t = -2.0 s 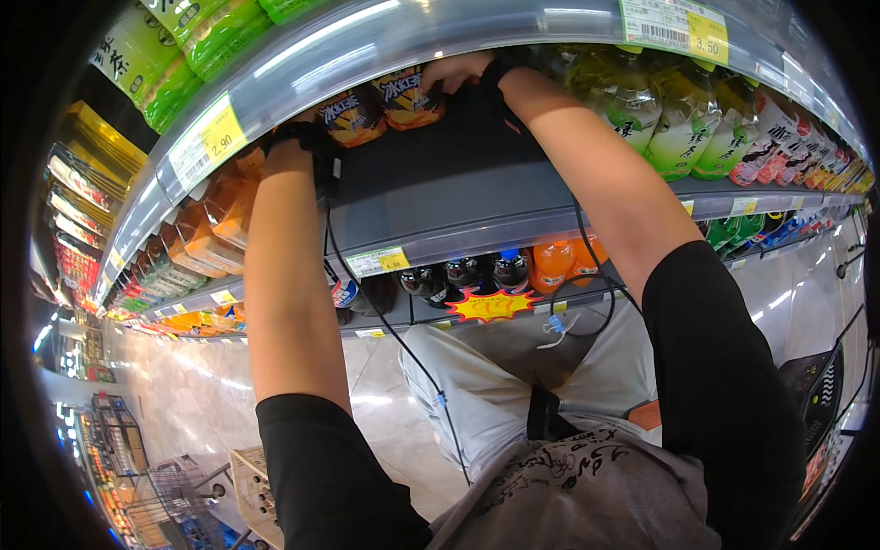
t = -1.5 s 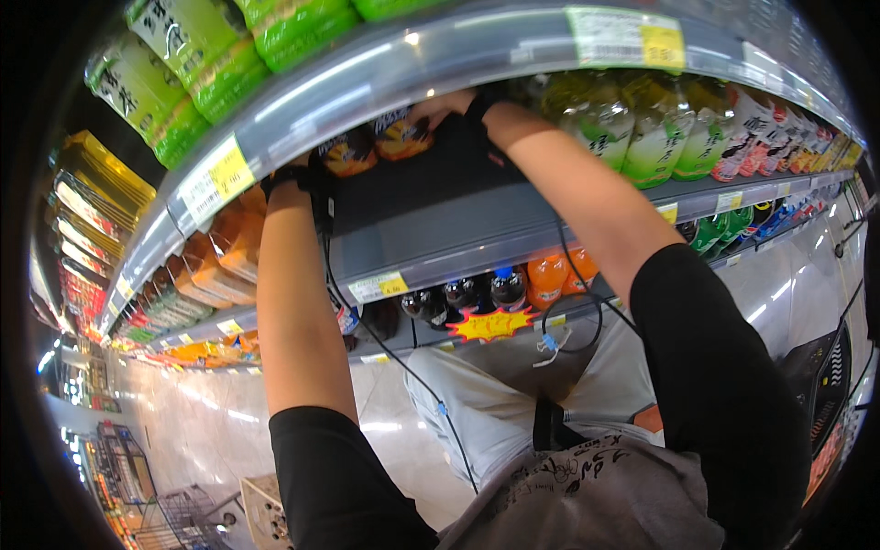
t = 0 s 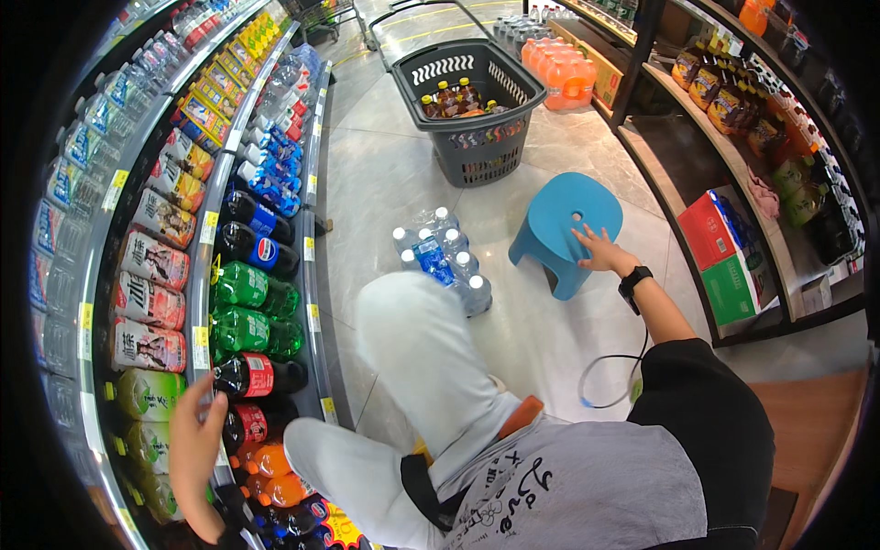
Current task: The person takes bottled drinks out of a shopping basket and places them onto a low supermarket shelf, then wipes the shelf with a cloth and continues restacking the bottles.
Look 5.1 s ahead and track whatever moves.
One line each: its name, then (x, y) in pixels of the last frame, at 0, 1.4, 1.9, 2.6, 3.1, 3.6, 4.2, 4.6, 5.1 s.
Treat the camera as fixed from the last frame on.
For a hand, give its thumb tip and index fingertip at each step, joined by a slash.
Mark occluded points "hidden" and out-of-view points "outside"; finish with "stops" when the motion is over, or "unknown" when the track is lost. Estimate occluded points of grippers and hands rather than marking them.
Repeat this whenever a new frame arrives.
dark gray shopping basket: (470, 113) (470, 113) (470, 113) (470, 113) (469, 90) (479, 95) (482, 142) (497, 160) (511, 149)
blue plastic stool: (571, 224) (563, 226) (563, 226) (563, 226) (568, 201) (627, 235) (630, 248) stops
left hand: (222, 399)/(211, 377) (322, 232)/(323, 205) (274, 258)/(271, 231) (358, 187)/(356, 160) (470, 117)/(466, 95) (487, 130)/(486, 115) (470, 210)/(477, 190) (478, 244)/(482, 228) (522, 174)/(503, 171)
right hand: (582, 267)/(573, 231) (646, 389)/(660, 357) (619, 396)/(628, 361) (601, 338)/(604, 305) (555, 240)/(564, 208) (606, 264)/(619, 234) (625, 290)/(631, 258) (638, 258)/(643, 228) (663, 250)/(677, 220)

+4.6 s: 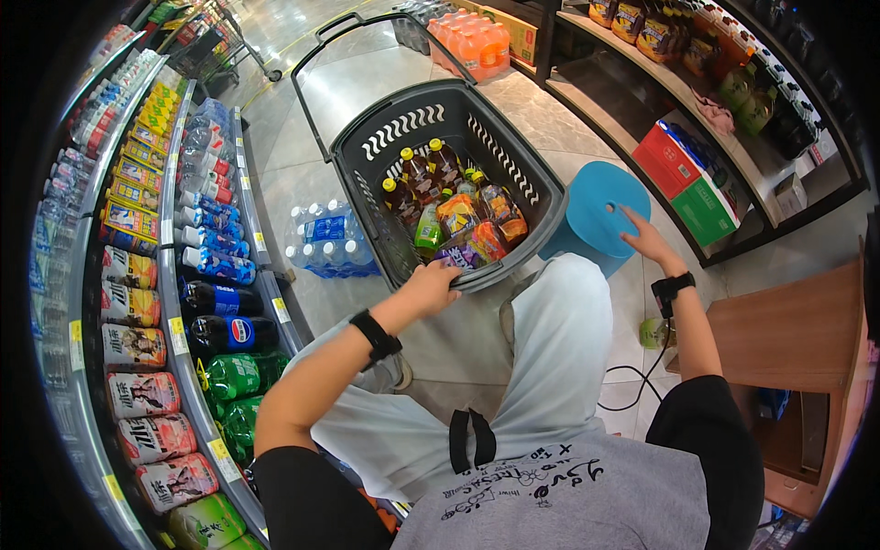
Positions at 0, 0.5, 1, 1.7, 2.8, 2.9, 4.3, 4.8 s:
dark gray shopping basket: (448, 190) (445, 275) stops
iced tea bottle with yellow cap: (458, 214) (458, 214) (475, 187) (541, 275) (485, 444) (486, 445) outside outside
left hand: (460, 290)/(457, 270) (472, 182)/(451, 184) (486, 173)/(467, 191) (381, 276)/(470, 271) (375, 435)/(426, 404) (377, 435)/(428, 405) outside outside
right hand: (623, 240)/(619, 207) (653, 234)/(657, 197) (654, 205)/(660, 170) (594, 311)/(578, 185) (533, 511)/(489, 396) (533, 512)/(490, 397) outside outside

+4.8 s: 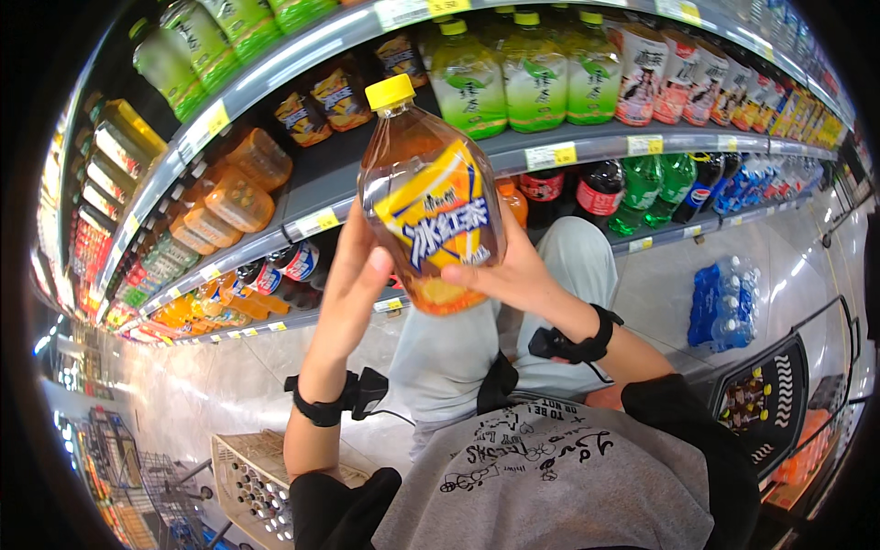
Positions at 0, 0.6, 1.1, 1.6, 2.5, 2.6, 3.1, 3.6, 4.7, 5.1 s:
iced tea bottle with yellow cap: (432, 206) (321, 119) (360, 88) (375, 78) (388, 71) (383, 72) (392, 41) hidden hidden hidden
left hand: (392, 243)/(385, 190) (331, 126)/(318, 108) (369, 95)/(349, 69) (382, 75)/(364, 59) (361, 61)/(338, 56) (359, 60)/(335, 53) (347, 64)/(330, 67) (592, 151)/(596, 131) (817, 333)/(824, 324) (818, 370)/(821, 361)
right hand: (446, 272)/(464, 176) (330, 137)/(347, 89) (364, 99)/(387, 58) (390, 74)/(394, 52) (381, 73)/(414, 46) (377, 75)/(411, 47) (354, 60)/(385, 38) (766, 250)/(766, 222) (831, 433)/(833, 427) (829, 421)/(830, 413)

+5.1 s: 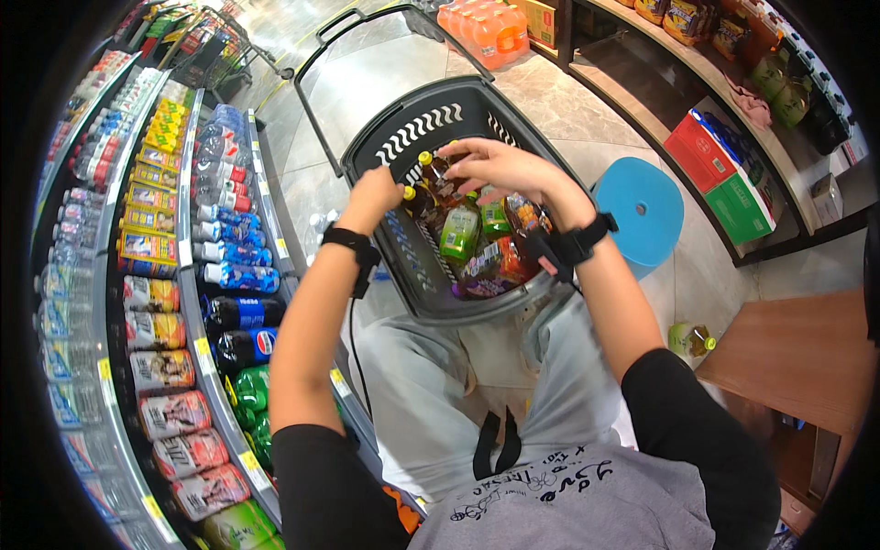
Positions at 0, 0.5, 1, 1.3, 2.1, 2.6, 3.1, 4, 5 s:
iced tea bottle with yellow cap: (421, 206) (427, 201) (432, 200) (421, 208) (328, 333) (331, 343) (345, 372) (329, 361) (332, 356)
left hand: (400, 188)/(387, 178) (423, 179)/(415, 180) (429, 174)/(423, 178) (400, 190)/(387, 191) (264, 415)/(226, 333) (311, 453)/(230, 396) (314, 461)/(232, 425) (341, 491)/(300, 449) (304, 499)/(286, 439)
right hand: (454, 169)/(442, 156) (492, 133)/(485, 125) (494, 134)/(484, 127) (469, 154)/(460, 136) (304, 391)/(277, 371) (275, 405)/(271, 401) (310, 456)/(285, 422) (287, 442)/(262, 401) (312, 479)/(257, 403)

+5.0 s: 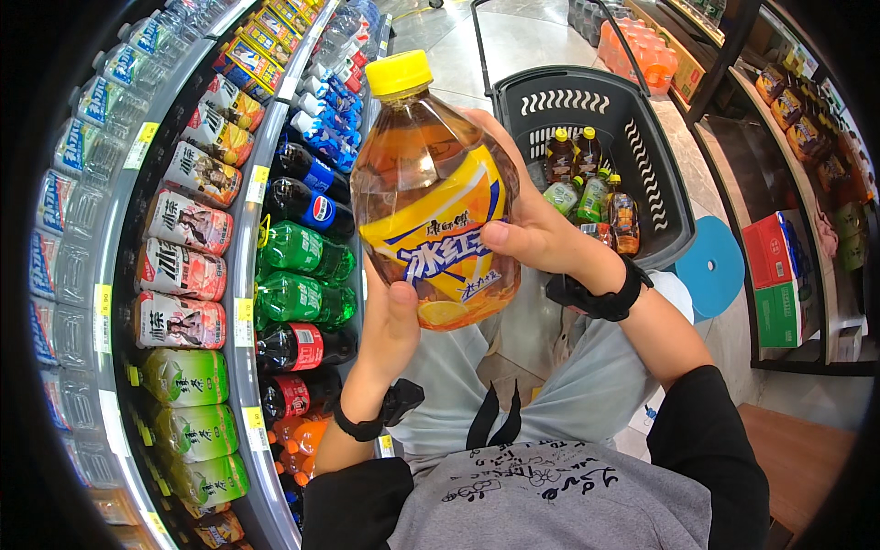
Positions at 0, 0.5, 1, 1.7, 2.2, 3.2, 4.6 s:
iced tea bottle with yellow cap: (435, 203) (411, 191) (497, 176) (561, 247) (551, 250) (566, 254) (738, 135)
left hand: (402, 284)/(387, 220) (397, 274)/(362, 212) (485, 318)/(394, 200) (568, 377)/(553, 267) (564, 374)/(530, 264) (574, 363)/(511, 242) (646, 202)/(652, 181)
right hand: (471, 236)/(469, 107) (443, 233)/(460, 121) (566, 201)/(477, 119) (652, 260)/(557, 177) (640, 259)/(545, 176) (558, 246)/(490, 170) (746, 136)/(751, 122)

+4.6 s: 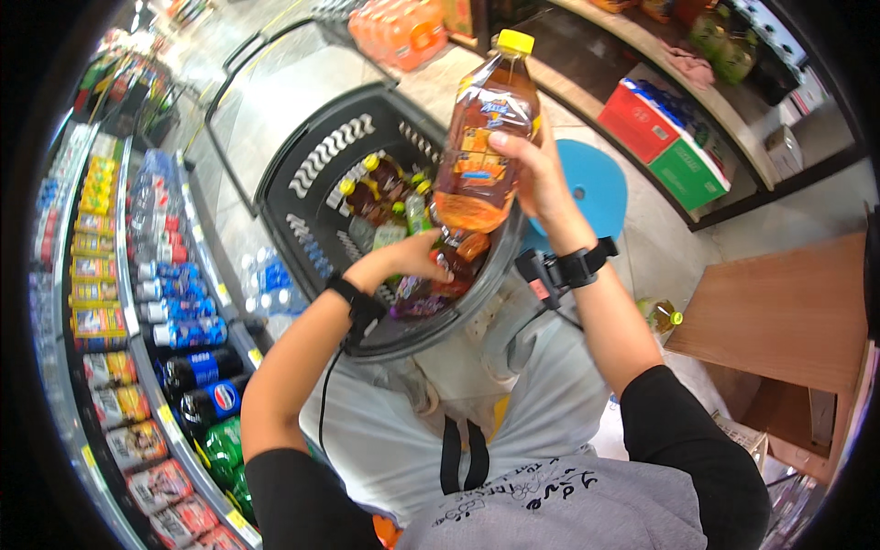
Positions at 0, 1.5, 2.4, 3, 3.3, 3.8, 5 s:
iced tea bottle with yellow cap: (487, 140) (588, 147) (685, 512) (778, 356) (754, 120) outside outside
left hand: (447, 273)/(445, 232) (438, 215)/(429, 172) (667, 545)/(697, 486) (784, 389)/(769, 313) (766, 130)/(733, 107) unknown
right hand: (494, 140)/(503, 90) (646, 146)/(589, 113) (714, 521)/(718, 464) (798, 370)/(792, 315) (771, 125)/(759, 115) unknown

